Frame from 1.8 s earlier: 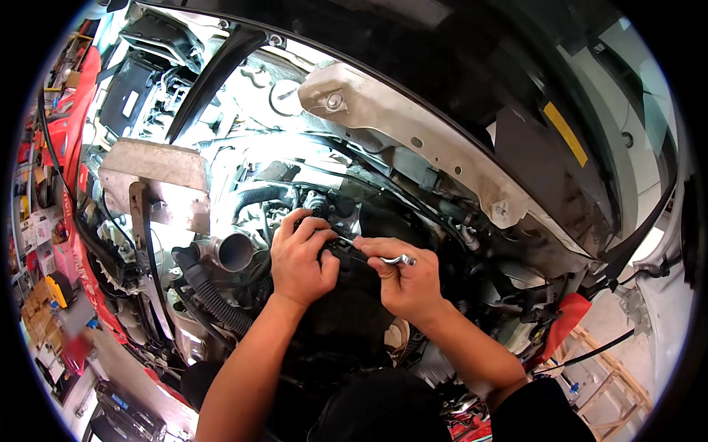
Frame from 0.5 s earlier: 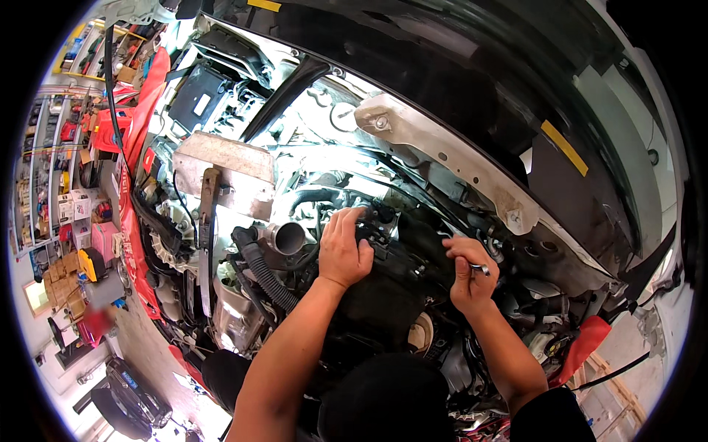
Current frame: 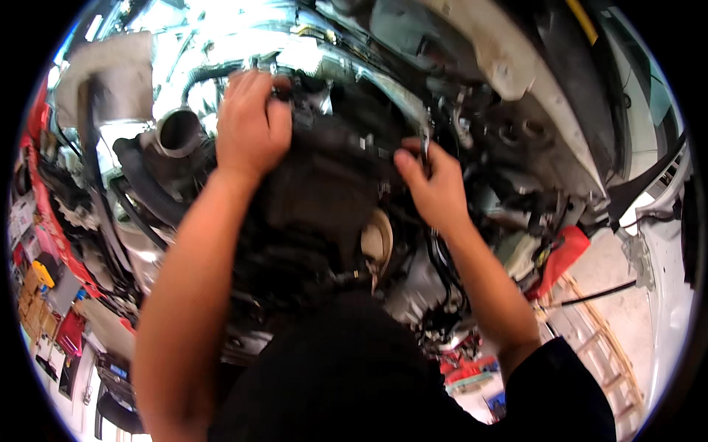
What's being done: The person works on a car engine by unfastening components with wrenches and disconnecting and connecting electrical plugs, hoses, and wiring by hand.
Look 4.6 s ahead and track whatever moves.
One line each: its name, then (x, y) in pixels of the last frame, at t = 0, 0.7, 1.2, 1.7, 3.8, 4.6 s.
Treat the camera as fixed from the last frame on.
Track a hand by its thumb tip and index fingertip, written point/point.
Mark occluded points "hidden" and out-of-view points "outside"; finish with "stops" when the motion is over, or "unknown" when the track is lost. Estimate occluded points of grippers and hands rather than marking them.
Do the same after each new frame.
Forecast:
silver combination wrench: (425, 155) (440, 130) (449, 114) (425, 144) (364, 344) (321, 233)
left hand: (275, 100)/(282, 86) (142, 292)/(120, 272) (250, 311)/(242, 284) (240, 313)/(235, 291) (230, 252)/(205, 254) (225, 266)/(202, 261)
right hand: (396, 158)/(408, 150) (437, 128)/(444, 119) (435, 122)/(442, 121) (403, 155)/(416, 141) (355, 342)/(354, 336) (310, 243)/(311, 242)

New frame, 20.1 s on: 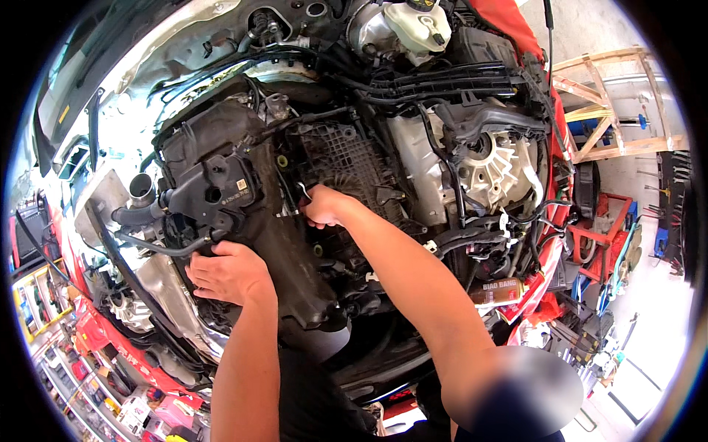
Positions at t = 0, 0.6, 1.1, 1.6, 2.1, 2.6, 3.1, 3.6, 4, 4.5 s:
silver combination wrench: (305, 193) (342, 208) (341, 242) (329, 244) (300, 162) (310, 142) (536, 316) (537, 289) (538, 275) (532, 273)
left hand: (212, 250)/(194, 256) (204, 249)/(191, 259) (198, 249)/(187, 260) (198, 248)/(185, 261) (200, 251)/(190, 261) (203, 248)/(191, 259) (192, 234)/(178, 246) (176, 213)/(163, 228) (266, 274)/(255, 254) (439, 332)/(397, 319)
right hand: (302, 212)/(303, 214) (331, 204)/(331, 213) (326, 232)/(324, 218) (318, 237)/(317, 221) (291, 170)/(299, 187) (303, 152)/(304, 159) (521, 318)/(515, 318) (531, 284)/(536, 287) (529, 272)/(537, 275) (522, 275)/(533, 275)

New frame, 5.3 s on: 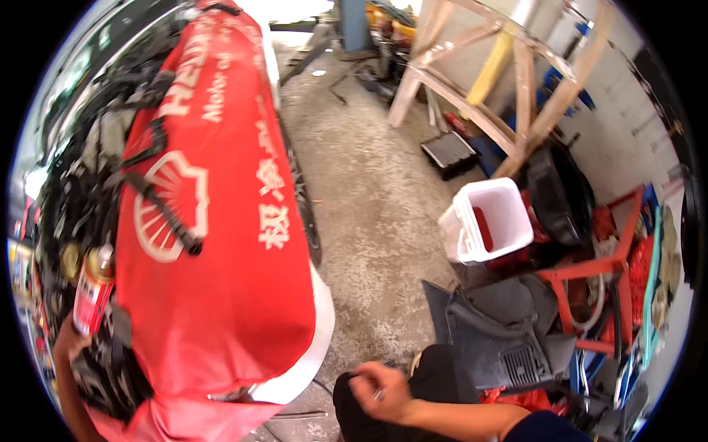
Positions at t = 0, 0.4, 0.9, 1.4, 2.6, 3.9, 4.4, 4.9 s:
left hand: (99, 339)/(90, 309) outside outside outside outside outside unknown
right hand: (357, 384)/(358, 373) (521, 404)/(521, 400) (520, 346)/(517, 339) (504, 314)/(501, 307) outside outside unknown

